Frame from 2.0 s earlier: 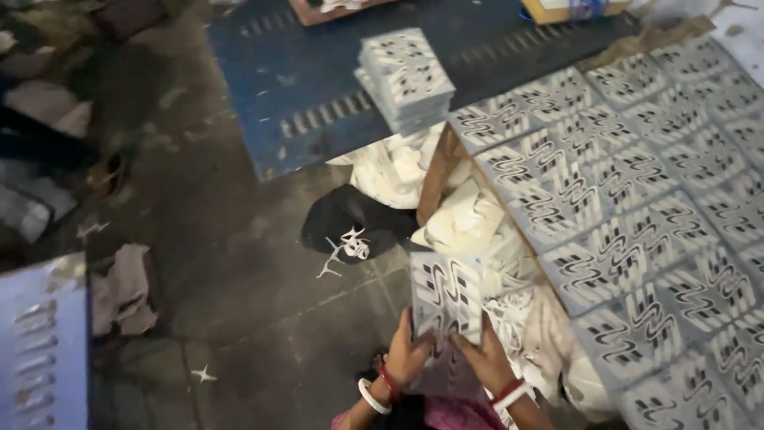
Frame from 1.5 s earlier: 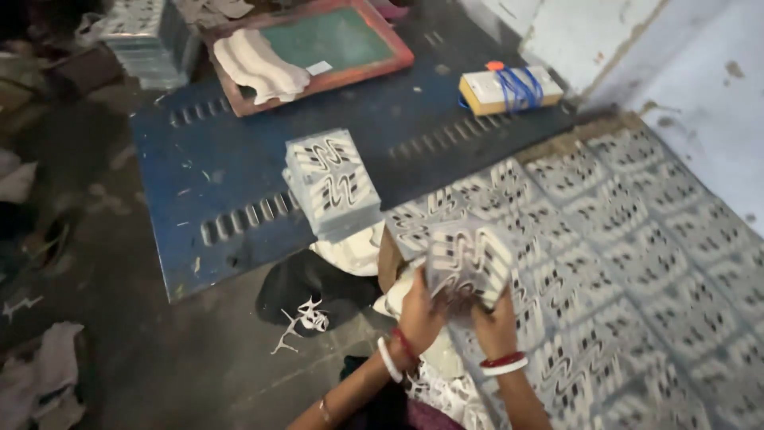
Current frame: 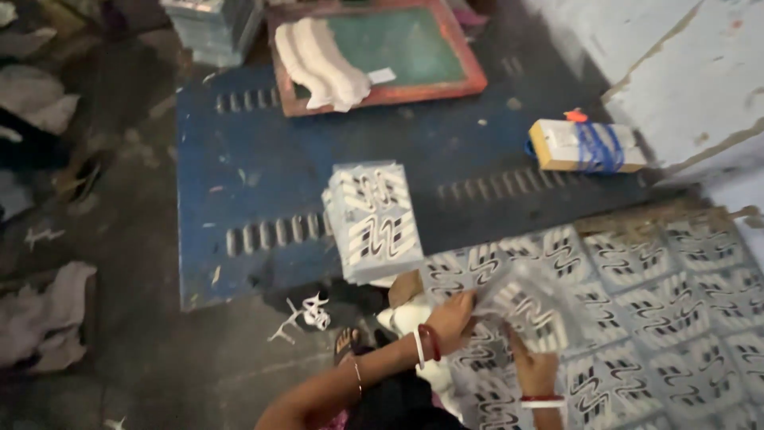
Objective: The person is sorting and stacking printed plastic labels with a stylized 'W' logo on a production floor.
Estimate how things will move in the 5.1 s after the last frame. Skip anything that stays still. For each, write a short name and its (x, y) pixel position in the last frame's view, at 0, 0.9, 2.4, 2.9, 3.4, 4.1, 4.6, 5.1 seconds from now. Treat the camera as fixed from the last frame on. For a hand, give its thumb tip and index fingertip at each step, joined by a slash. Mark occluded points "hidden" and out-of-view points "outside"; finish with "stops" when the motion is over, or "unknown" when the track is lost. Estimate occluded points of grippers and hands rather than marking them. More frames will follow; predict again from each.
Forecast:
bundle of printed W labels: (525, 311) (367, 214) stops
printed W label sheet: (461, 270) (461, 270) (461, 281) (536, 263) (528, 260) (541, 235) (543, 231) (511, 238)
left hand: (473, 322)/(476, 292) (342, 263)/(314, 237) (431, 297)/(440, 285) (456, 314)/(458, 308) (505, 271)/(495, 265) (518, 251)/(520, 258) (498, 255)/(502, 258) (497, 245)/(498, 260)
right hand: (512, 334)/(517, 319) (397, 243)/(409, 243) (489, 299)/(483, 280) (544, 298)/(533, 274) (506, 306)/(519, 272) (511, 281)/(531, 249) (527, 272)/(528, 242) (499, 276)/(500, 252)

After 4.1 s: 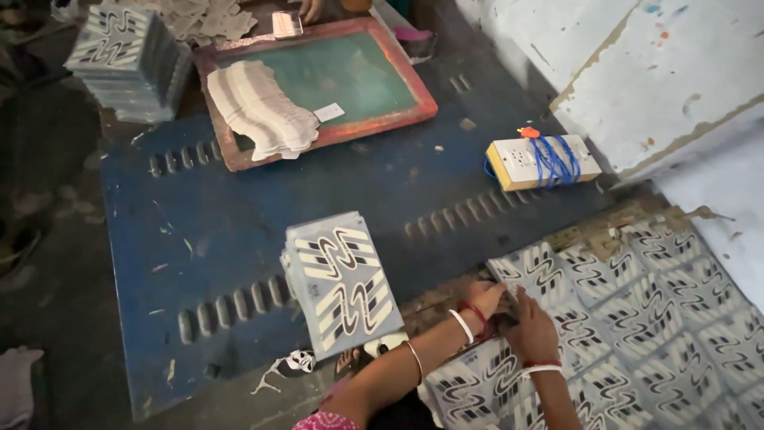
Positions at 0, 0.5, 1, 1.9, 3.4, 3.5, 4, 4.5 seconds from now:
printed W label sheet: (529, 275) (530, 271) (497, 287) (510, 287) (496, 372) (497, 373) (487, 383) (477, 386)
left hand: (505, 283)/(508, 289) (485, 288)/(489, 290) (483, 288)/(486, 299) (484, 298)/(484, 288) (480, 394)/(463, 332) (482, 398)/(468, 332) (472, 375)/(462, 332) (450, 384)/(430, 372)
right hand: (503, 323)/(519, 287) (518, 313)/(516, 281) (490, 321)/(487, 295) (560, 331)/(582, 311) (524, 360)/(530, 349) (524, 361)/(531, 351) (524, 362)/(533, 355) (523, 367)/(529, 358)

